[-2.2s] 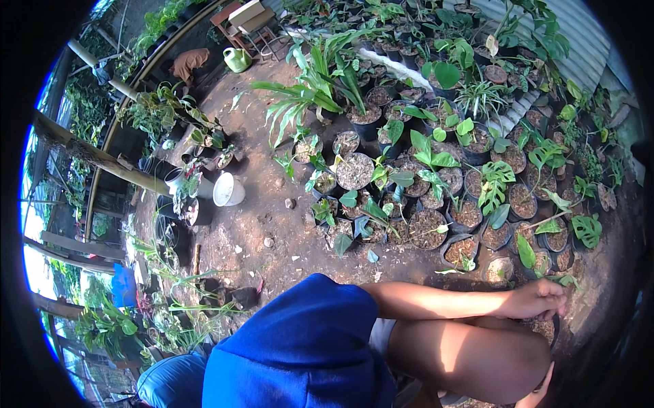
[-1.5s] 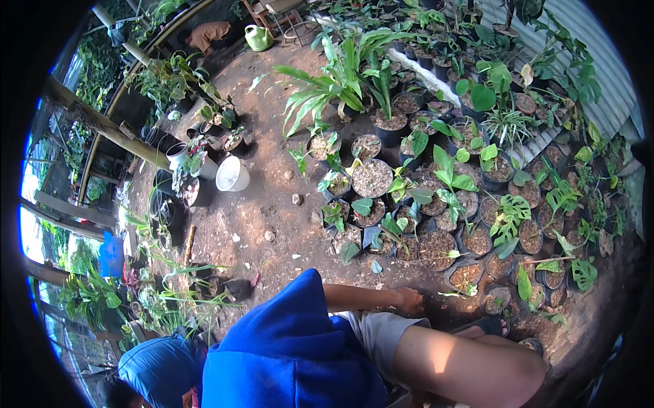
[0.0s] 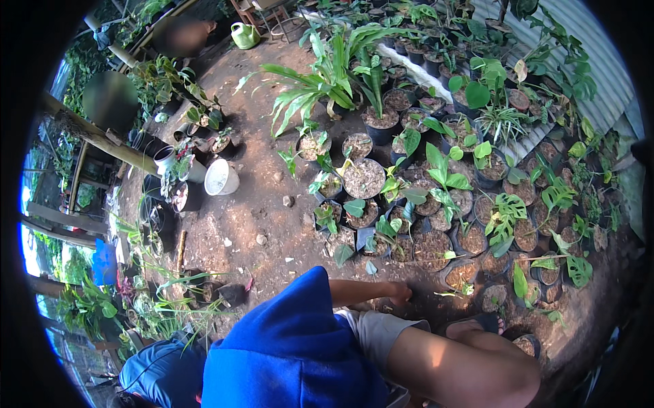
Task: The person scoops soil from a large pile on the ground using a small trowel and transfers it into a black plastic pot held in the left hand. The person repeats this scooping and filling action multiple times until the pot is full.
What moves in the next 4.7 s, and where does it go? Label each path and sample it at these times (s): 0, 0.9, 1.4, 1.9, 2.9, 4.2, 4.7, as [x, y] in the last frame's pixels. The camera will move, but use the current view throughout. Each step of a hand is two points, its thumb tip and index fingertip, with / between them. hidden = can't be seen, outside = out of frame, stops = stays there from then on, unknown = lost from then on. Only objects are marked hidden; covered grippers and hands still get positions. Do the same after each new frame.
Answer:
black plastic pot: [525, 347] [525, 347] [515, 358] [514, 357] [514, 356] [511, 352] [509, 351]
small metal trowel: hidden [465, 398] [463, 392] [469, 404] [478, 378] outside outside
left hand: [408, 306]/[402, 302] [434, 314]/[425, 308] [503, 349]/[492, 343] [504, 346]/[497, 342] [505, 345]/[497, 341] [505, 339]/[498, 338] [495, 337]/[490, 334]
right hand: [501, 389]/[517, 376] [467, 401]/[467, 404] [460, 383]/[453, 393] [470, 404]/[463, 404] [468, 381]/[485, 383] outside outside

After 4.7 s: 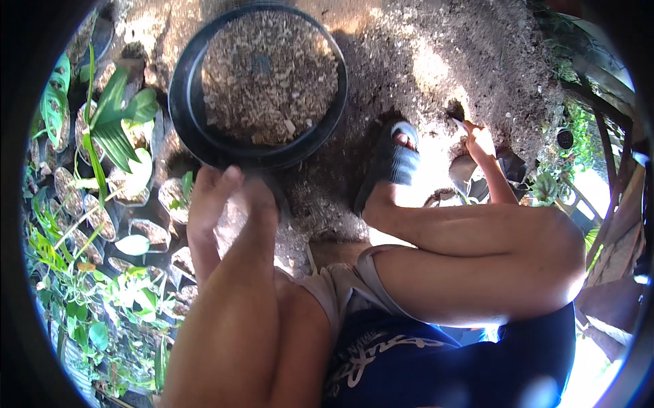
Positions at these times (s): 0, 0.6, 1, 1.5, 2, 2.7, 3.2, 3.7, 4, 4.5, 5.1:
black plastic pot: [259, 88] [262, 99] [269, 92] [268, 94] [269, 103] [271, 104] [272, 102] [273, 102] [273, 103] [274, 112] [270, 131]
small metal trowel: [457, 119] [436, 79] [476, 79] [382, 15] [494, 82] [501, 71] outside outside outside outside outside
left hand: [235, 169]/[239, 169] [236, 168]/[232, 146] [242, 163]/[248, 149] [239, 166]/[246, 161] [243, 176]/[235, 147] [245, 180]/[236, 154] [241, 171]/[248, 162] [240, 169]/[247, 159] [241, 173]/[251, 164] [244, 186]/[246, 161] [245, 203]/[244, 179]
right hand: [469, 128]/[464, 123] [446, 80]/[451, 79] [481, 76]/[487, 73] [392, 15]/[393, 20] [498, 74]/[503, 89] [504, 65]/[505, 71] outside outside outside outside outside

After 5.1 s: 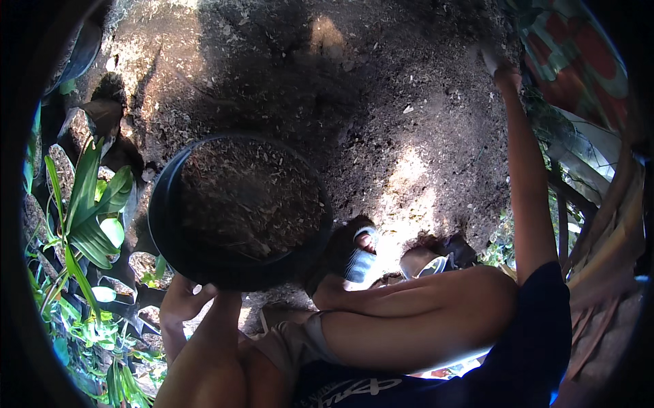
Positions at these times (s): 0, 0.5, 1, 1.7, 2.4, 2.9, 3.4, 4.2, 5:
black plastic pot: [241, 211] [241, 215] [242, 227] [244, 232] [237, 233] [236, 227] [231, 218] [230, 198] [247, 195]
small metal trowel: [489, 58] [484, 66] [473, 62] [472, 52] [521, 55] [475, 85] [429, 136] stops
left hand: [214, 287]/[213, 261] [214, 289]/[214, 261] [216, 296]/[218, 272] [196, 281]/[191, 260] [196, 279]/[183, 247] [195, 275]/[185, 257] [190, 274]/[183, 259] [180, 270]/[170, 227] [194, 272]/[186, 227]
right hand: [492, 63]/[492, 57] [488, 66]/[490, 60] [473, 76]/[479, 76] [472, 49]/[481, 48] [521, 59]/[526, 68] [475, 83]/[482, 84] [436, 131]/[429, 137] [435, 126]/[428, 123] [438, 130]/[432, 130]

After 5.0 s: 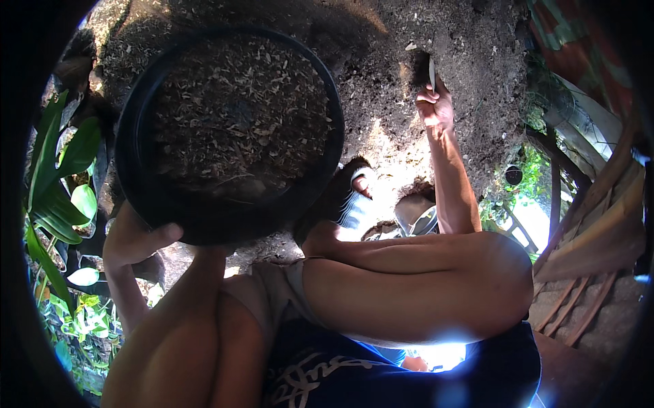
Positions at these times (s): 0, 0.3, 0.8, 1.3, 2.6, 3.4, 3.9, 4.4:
small metal trowel: [431, 73] [439, 75] [434, 76] [429, 67] [443, 71] [465, 53] [412, 113] [412, 113]
dark lump of soil: hidden hidden hidden hidden [437, 44] [435, 37] [403, 30] [396, 28]
left hand: [172, 230]/[162, 182] [174, 232]/[167, 177] [179, 226]/[173, 181] [182, 226]/[175, 183] [186, 221]/[181, 181] stops
right hand: [439, 74]/[433, 72] [445, 77]/[440, 75] [441, 77]/[430, 75] [434, 71]/[426, 61] [446, 39]/[446, 62] [435, 47]/[454, 54] [417, 45]/[435, 32] [383, 46]/[383, 16]

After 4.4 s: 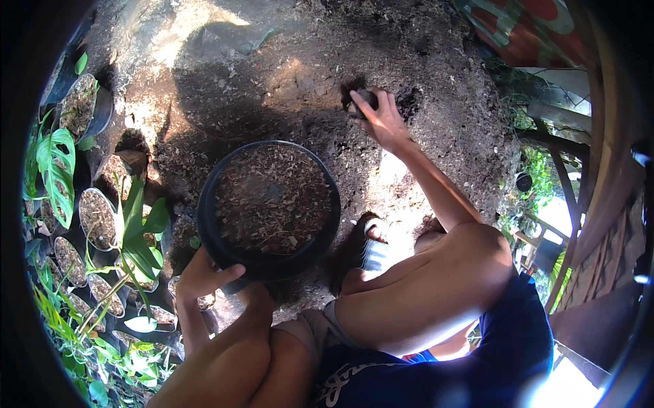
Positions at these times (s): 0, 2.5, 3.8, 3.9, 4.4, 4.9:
black plastic pot: [269, 209] [254, 205] stops
small metal trowel: [391, 168] [420, 153] [494, 148] [483, 110] [480, 107] [501, 182]
left hand: [242, 269]/[234, 246] [322, 84]/[324, 71] [449, 135]/[444, 118] stops
right hand: [359, 119]/[351, 96] [403, 166]/[403, 162] [492, 154]/[491, 162] [477, 116]/[476, 125] [471, 106]/[472, 113] [499, 187]/[501, 191]

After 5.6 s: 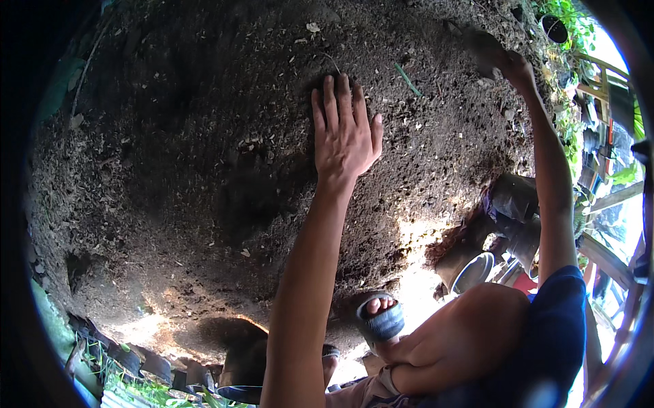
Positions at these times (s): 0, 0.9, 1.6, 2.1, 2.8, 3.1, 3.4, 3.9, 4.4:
black plastic pot: [243, 372] [243, 372] [243, 372] [243, 372] [243, 372] [243, 372] [243, 372] [252, 356] [255, 355]
small metal trowel: [487, 53] outside [450, 21] [501, 70] [325, 190] [352, 217] [300, 225] [369, 80] [323, 60]
left hand: [376, 114]/[353, 84] [380, 114]/[353, 84] [384, 113]/[354, 80] [389, 126]/[363, 87] [192, 310]/[177, 291] [205, 376]/[191, 358] [250, 403]/[232, 390] [251, 384]/[228, 375] [249, 381]/[230, 377]
right hand: [497, 57]/[501, 61] outside [464, 21]/[464, 22] [506, 73]/[514, 73] [337, 198]/[343, 188] [370, 223]/[377, 214] [329, 229]/[316, 218] [358, 93]/[398, 85] [313, 82]/[327, 70]

